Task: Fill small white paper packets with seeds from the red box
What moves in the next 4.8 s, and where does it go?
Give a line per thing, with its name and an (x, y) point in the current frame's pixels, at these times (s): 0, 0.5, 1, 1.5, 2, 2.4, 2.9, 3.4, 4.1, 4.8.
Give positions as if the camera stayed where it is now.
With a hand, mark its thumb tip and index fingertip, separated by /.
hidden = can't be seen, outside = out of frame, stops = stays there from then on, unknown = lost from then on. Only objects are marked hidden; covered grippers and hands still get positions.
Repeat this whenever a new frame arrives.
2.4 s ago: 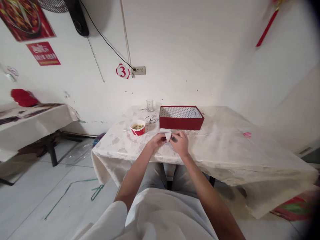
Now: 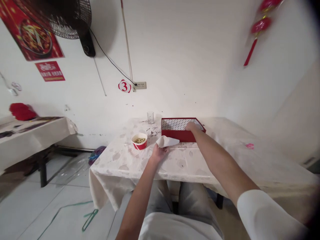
white paper tissue: (166, 141) (168, 145) (168, 146) (170, 142) (173, 144) (172, 148) stops
left hand: (161, 140)/(164, 140) (161, 140)/(164, 139) (162, 142)/(165, 140) (164, 140)/(169, 136) (168, 140)/(173, 139) (171, 145)/(172, 141) (173, 144)/(175, 144) stops

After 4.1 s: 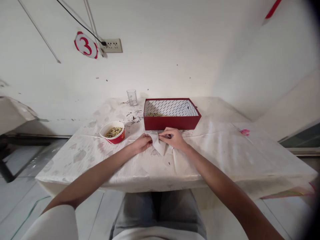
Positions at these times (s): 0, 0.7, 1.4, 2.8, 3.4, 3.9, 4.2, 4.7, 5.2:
white paper tissue: (158, 143) (156, 142) (155, 139) (152, 142) (153, 139) (154, 139) (153, 141) (154, 141) (154, 137)

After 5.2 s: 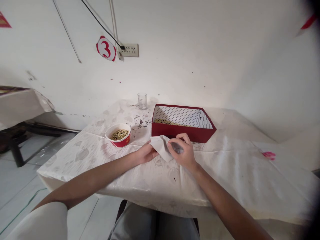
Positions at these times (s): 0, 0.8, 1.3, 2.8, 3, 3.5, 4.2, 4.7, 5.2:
left hand: (163, 144)/(163, 140) (163, 146)/(165, 142) (165, 147)/(164, 142) (158, 140)/(160, 141) (159, 138)/(163, 138) unknown
right hand: (170, 144)/(169, 142) (169, 147)/(167, 145) (169, 146)/(167, 144) (175, 133)/(171, 131) (172, 130)/(171, 129) (170, 112)/(172, 115) (172, 134)/(169, 135) (168, 139)/(164, 135) (167, 141)/(162, 131)

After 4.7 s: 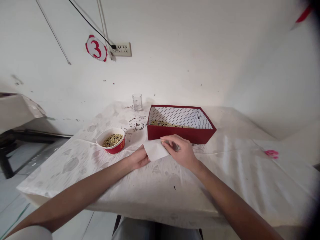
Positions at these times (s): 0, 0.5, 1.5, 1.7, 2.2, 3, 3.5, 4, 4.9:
left hand: (158, 147)/(160, 143) (159, 150)/(162, 144) (159, 146)/(164, 145) (158, 148)/(162, 146) (157, 147)/(160, 145) (159, 150)/(157, 151) (156, 151)/(157, 148) (155, 147)/(157, 145) (157, 149)/(160, 147)
right hand: (165, 143)/(161, 139) (164, 146)/(159, 136) (162, 147)/(163, 131) (160, 148)/(162, 132) (161, 147)/(160, 135) (163, 147)/(155, 138) (162, 147)/(159, 137) (165, 146)/(165, 134) (161, 150)/(163, 131)

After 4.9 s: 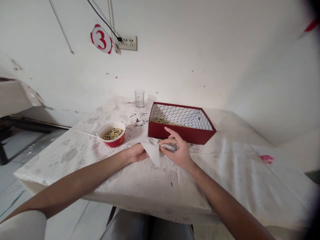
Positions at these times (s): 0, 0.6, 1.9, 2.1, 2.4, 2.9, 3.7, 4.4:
white paper tissue: (153, 149) (153, 146) (148, 140) (148, 140) (146, 150) (155, 148) (150, 146) (152, 138)
left hand: (157, 145)/(160, 144) (159, 148)/(159, 142) (154, 139)/(156, 136) (152, 137)/(155, 135) (151, 135)/(154, 138) (157, 145)/(160, 143) (151, 139)/(154, 137) (155, 140)/(154, 133)
right hand: (162, 146)/(164, 128) (164, 145)/(158, 134) (158, 140)/(156, 128) (152, 134)/(154, 123) (117, 128)/(111, 117) (176, 118)/(176, 116) (182, 126)/(181, 125) (163, 141)/(162, 139)

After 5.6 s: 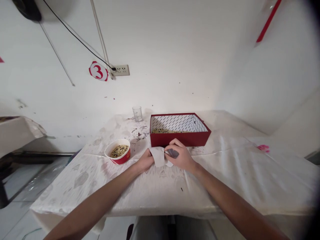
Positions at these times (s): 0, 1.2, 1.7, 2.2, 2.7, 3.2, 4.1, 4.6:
white paper tissue: (158, 156) (157, 153) (157, 154) (163, 152) (163, 161) (161, 160) (160, 160) (163, 156)
left hand: (165, 158)/(166, 152) (164, 154)/(166, 150) (163, 155)/(165, 152) (157, 152)/(159, 148) (165, 160)/(162, 154) (158, 152)/(165, 151) (154, 154)/(162, 153) (159, 154)/(162, 152)
right hand: (167, 153)/(165, 151) (165, 151)/(163, 150) (165, 153)/(162, 152) (124, 147)/(123, 146) (169, 123)/(170, 123) (183, 138)/(179, 138) (177, 136)/(177, 138) (176, 128)/(174, 128)

